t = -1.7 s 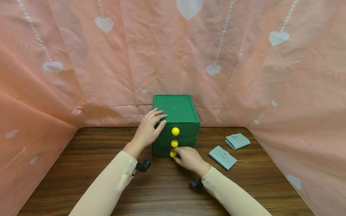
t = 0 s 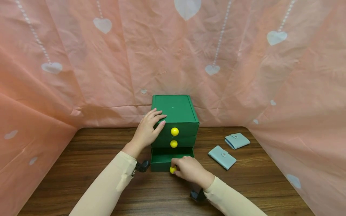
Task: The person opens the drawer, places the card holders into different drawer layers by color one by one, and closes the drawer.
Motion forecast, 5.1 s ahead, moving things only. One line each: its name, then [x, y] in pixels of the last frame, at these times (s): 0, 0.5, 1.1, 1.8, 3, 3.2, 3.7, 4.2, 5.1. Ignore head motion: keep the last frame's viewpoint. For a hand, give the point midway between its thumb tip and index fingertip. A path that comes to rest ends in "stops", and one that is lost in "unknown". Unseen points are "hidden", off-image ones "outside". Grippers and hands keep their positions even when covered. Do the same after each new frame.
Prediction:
right hand: [176, 171] [178, 177] [176, 171] [174, 171] [176, 177] [176, 177] [176, 177] [176, 177] [187, 166]

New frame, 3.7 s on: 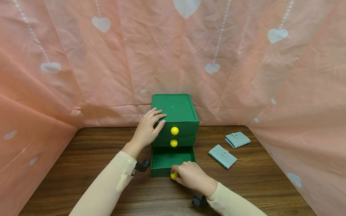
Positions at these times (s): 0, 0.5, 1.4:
right hand: [177, 177] [176, 177] [187, 166]

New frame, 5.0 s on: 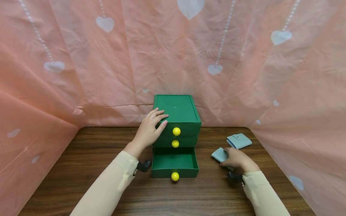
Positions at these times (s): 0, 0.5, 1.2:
light blue card holder: [222, 156] [223, 154] [222, 148]
right hand: [225, 157] [226, 155] [225, 149]

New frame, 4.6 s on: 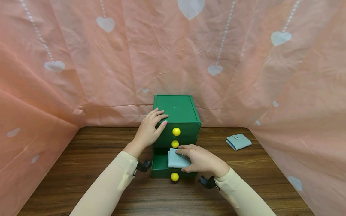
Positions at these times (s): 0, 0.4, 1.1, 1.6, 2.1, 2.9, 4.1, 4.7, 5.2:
right hand: [182, 160] [182, 156] [186, 154] [190, 151] [198, 145] [217, 127] [235, 124] [241, 130] [243, 135]

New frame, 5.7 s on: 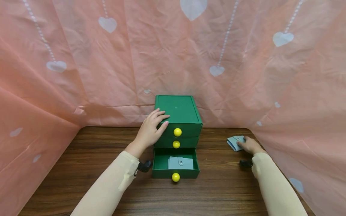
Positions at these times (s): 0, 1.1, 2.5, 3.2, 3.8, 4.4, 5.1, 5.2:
light blue card holder: [237, 143] [236, 144] [232, 146] [229, 147] [227, 144] [226, 140] [223, 140] hidden
right hand: [245, 139] [237, 141] [233, 146] [230, 147] [228, 144] [228, 141] [223, 140] unknown

